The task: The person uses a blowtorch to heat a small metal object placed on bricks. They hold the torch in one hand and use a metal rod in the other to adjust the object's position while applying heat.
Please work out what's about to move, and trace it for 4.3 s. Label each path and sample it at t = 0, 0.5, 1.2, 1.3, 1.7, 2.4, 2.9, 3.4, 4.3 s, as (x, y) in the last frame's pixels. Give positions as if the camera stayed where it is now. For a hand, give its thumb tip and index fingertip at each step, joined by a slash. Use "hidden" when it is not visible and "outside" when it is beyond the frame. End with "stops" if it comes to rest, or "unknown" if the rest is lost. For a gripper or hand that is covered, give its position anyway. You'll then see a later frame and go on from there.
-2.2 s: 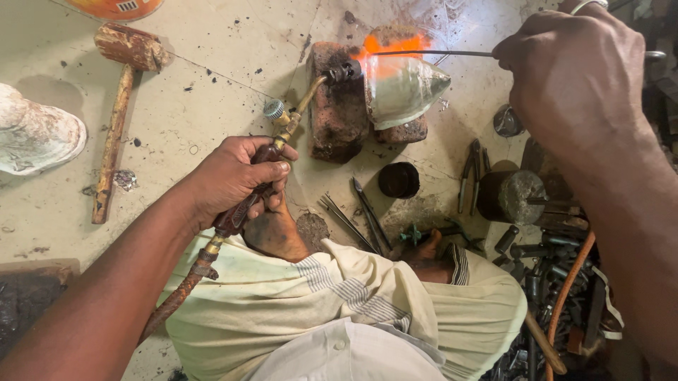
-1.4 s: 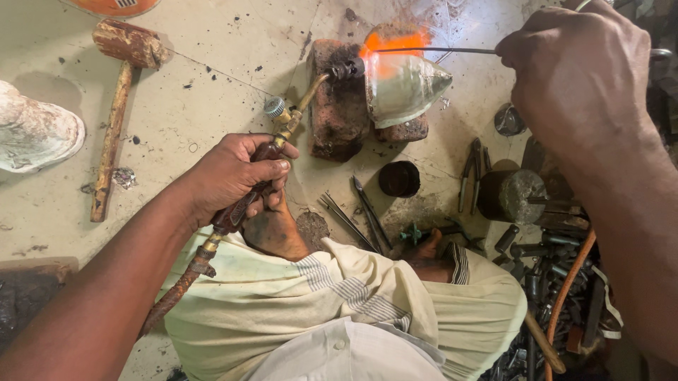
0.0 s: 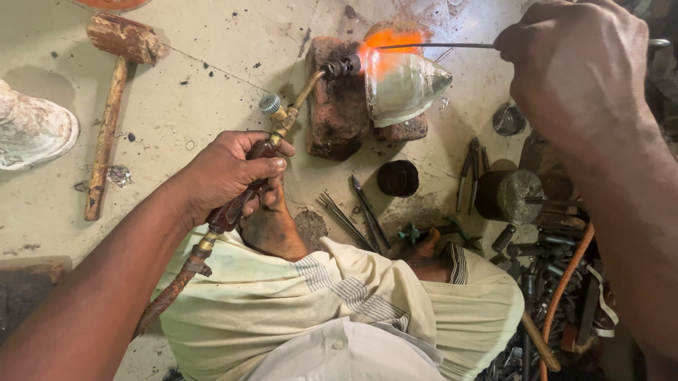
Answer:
brass gas blowtorch: (275, 138) (274, 138) (269, 150) (268, 154) (243, 175) (326, 252) (291, 239) (318, 249) (302, 231)
thin metal rod with looped end: (493, 45) (487, 43) (494, 62) (496, 70) (575, 144) (436, 241) (363, 218) stops
dark metal tongs: (370, 214) (370, 214) (370, 214) (370, 214) (370, 214) (370, 214) (370, 214) (368, 206) (470, 142)
left hand: (282, 165)/(290, 157) (282, 166)/(290, 157) (276, 178)/(286, 169) (275, 182)/(284, 171) (258, 212)/(268, 195) (337, 279)/(337, 262) (313, 263)/(306, 241) (335, 277)/(331, 261) (323, 258)/(316, 236)
right hand: (533, 33)/(509, 46) (518, 33)/(503, 44) (534, 54)/(517, 70) (539, 58)/(517, 77) (616, 167)/(615, 164) (459, 269)/(455, 256) (414, 254)/(417, 234) (397, 219)/(395, 214) (487, 161)/(490, 142)

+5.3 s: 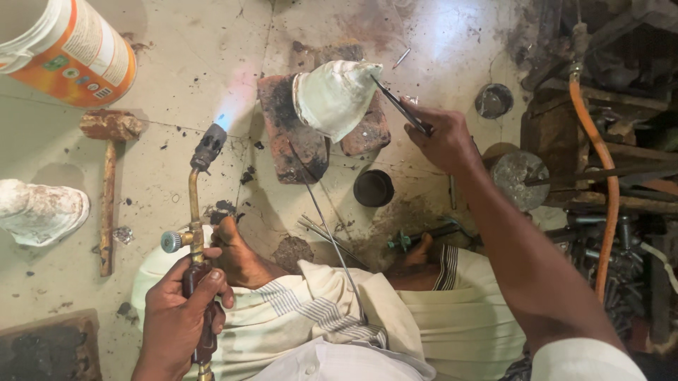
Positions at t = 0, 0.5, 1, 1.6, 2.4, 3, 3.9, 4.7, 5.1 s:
brass gas blowtorch: (197, 254) (197, 259) (222, 220) (231, 204) (224, 200) (215, 215) (173, 261) (159, 264) (155, 263)
silvery conical metal shell: (334, 97) (335, 111) (326, 115) (317, 119) (315, 117) (307, 118) stops
dark metal tongs: (408, 114) (395, 146) (379, 150) (358, 165) (347, 164) (337, 177) (427, 225) (415, 220) (415, 223)
left hand: (221, 273)/(222, 254) (218, 279)/(221, 258) (243, 240)/(244, 227) (251, 218)/(250, 207) (244, 220)/(239, 217) (235, 237)/(234, 214) (183, 283)/(198, 263) (165, 282)/(187, 263) (160, 281)/(183, 261)
right hand: (403, 126)/(401, 96) (386, 172)/(392, 140) (364, 175)/(376, 141) (337, 189)/(355, 154) (320, 183)/(343, 152) (315, 203)/(332, 192) (406, 244)/(420, 233) (391, 226)/(399, 219) (322, 253)/(320, 239)

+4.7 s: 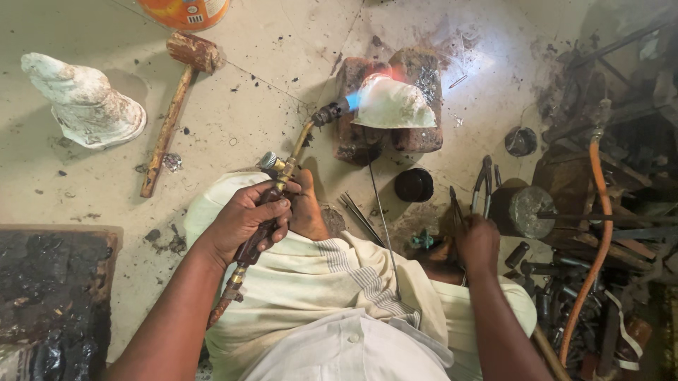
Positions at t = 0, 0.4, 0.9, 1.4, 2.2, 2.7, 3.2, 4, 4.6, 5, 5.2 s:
brass gas blowtorch: (281, 184) (277, 182) (276, 182) (288, 181) (302, 187) (301, 187) (299, 186) (295, 177) (298, 174) (308, 172) (316, 152)
thin metal rod with looped end: (382, 219) (380, 212) (461, 305) (397, 236) stops
silvery conical metal shell: (392, 105) (392, 105) (392, 105) (392, 105) (392, 105) (392, 105) (392, 105) (394, 105) (413, 86) (421, 82) (410, 84)
dark metal tongs: (460, 218) (459, 221) (459, 221) (459, 221) (464, 199) (434, 177) (433, 168) (434, 165) (471, 128) (472, 133) (465, 130)
left hand: (288, 200)/(300, 191) (284, 199)/(297, 188) (281, 200)/(294, 189) (290, 200)/(302, 189) (309, 212)/(316, 201) (311, 210)/(317, 197) (309, 209)/(315, 196) (305, 200)/(311, 189) (309, 195)/(315, 184) (320, 194)/(324, 181) (329, 169)/(331, 159)
right hand: (451, 214)/(457, 211) (387, 223)/(385, 211) (446, 253)/(441, 247) (408, 246)/(409, 246) (462, 207)/(454, 196) (435, 193)/(438, 171) (432, 185)/(437, 162) (431, 185)/(439, 164) (475, 142)/(471, 132) (478, 138)/(474, 129) (472, 139)/(469, 130)

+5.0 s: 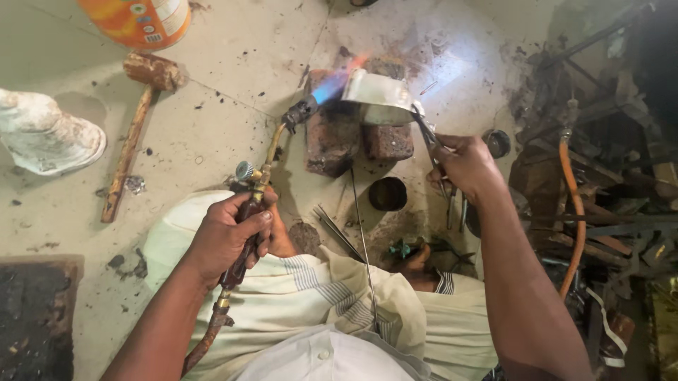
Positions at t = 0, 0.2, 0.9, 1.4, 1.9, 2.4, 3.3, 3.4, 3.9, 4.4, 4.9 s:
brass gas blowtorch: (258, 194) (268, 172) (293, 161) (285, 163) (284, 171) (267, 207) (251, 208) (251, 209) (259, 202) (250, 211) (242, 208)
thin metal rod with looped end: (364, 249) (364, 249) (364, 249) (364, 249) (364, 249) (364, 249) (364, 249) (364, 246) (430, 302) (509, 197) (478, 143)
silvery conical metal shell: (380, 93) (369, 96) (373, 100) (362, 105) (354, 119) stops
dark metal tongs: (430, 143) (423, 141) (430, 134) (408, 153) (406, 170) (426, 202) (438, 230) stops
left hand: (271, 215)/(278, 201) (281, 189)/(285, 178) (299, 178)/(289, 172) (297, 182)/(288, 179) (300, 192)/(297, 179) (278, 234)/(282, 218) (263, 232)/(269, 219) (263, 232)/(270, 218) (271, 226)/(277, 212) (265, 236)/(264, 232) (254, 233)/(262, 220)
right hand: (435, 149)/(433, 139) (429, 150)/(428, 141) (437, 150)/(436, 137) (415, 164)/(414, 151) (411, 183)/(411, 169) (437, 220)/(435, 204) (373, 247)/(379, 228) (363, 246)/(371, 227) (427, 280)/(430, 258) (519, 215)/(522, 203) (495, 154)/(486, 143)

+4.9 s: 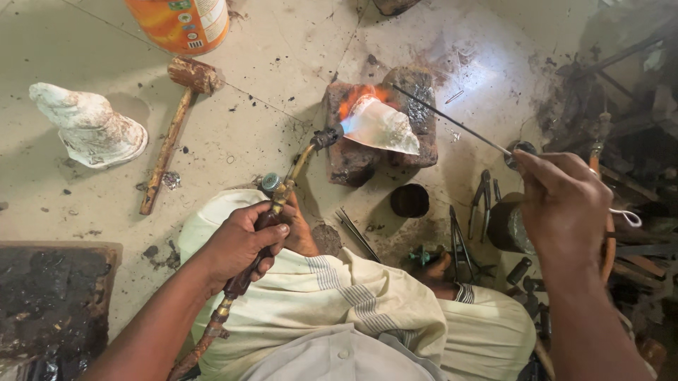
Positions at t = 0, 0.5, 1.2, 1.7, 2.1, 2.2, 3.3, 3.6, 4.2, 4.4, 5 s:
brass gas blowtorch: (276, 206) (283, 191) (293, 186) (295, 183) (296, 182) stops
thin metal rod with looped end: (509, 153) (487, 122) (479, 118) stops
left hand: (287, 230)/(294, 219) (292, 216)/(300, 202) (303, 208)/(309, 197) (305, 207)/(310, 196) (306, 206)/(311, 195) stops
right hand: (527, 165)/(519, 154) (495, 126)/(491, 125) (491, 121)/(483, 119) stops

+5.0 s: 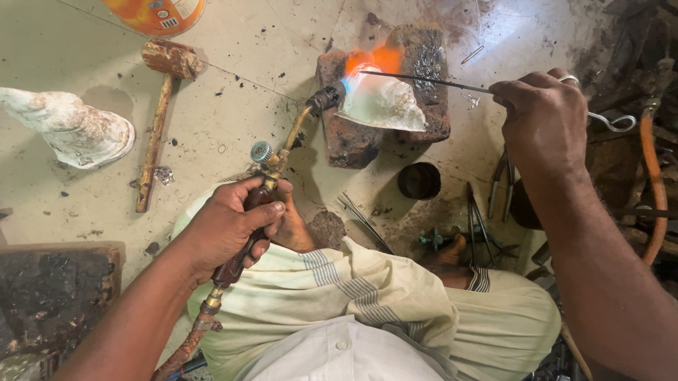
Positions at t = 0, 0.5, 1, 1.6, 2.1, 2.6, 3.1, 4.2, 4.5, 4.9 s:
brass gas blowtorch: (270, 182) (272, 181) (275, 180) (280, 179) (282, 177) (282, 177) (283, 178) (273, 183) (262, 201) (250, 210)
thin metal rod with looped end: (488, 91) (488, 90) (490, 90) (494, 89) (494, 90) (495, 87) (497, 88) (501, 87) (514, 91) (485, 110)
left hand: (281, 209)/(290, 194) (283, 209)/(292, 193) (285, 208)/(295, 192) (290, 207)/(298, 192) (292, 206)/(301, 190) (293, 205)/(302, 189) (293, 206)/(302, 190) (287, 207)/(293, 195) (276, 227)/(282, 214) (266, 236)/(272, 221)
right hand: (506, 89)/(495, 93) (504, 88)/(495, 92) (505, 87)/(497, 91) (506, 87)/(499, 90) (509, 86)/(499, 91) (512, 85)/(502, 88) (512, 85)/(505, 87) (516, 82)/(508, 82) (530, 88)/(523, 89) (499, 115)/(490, 113)

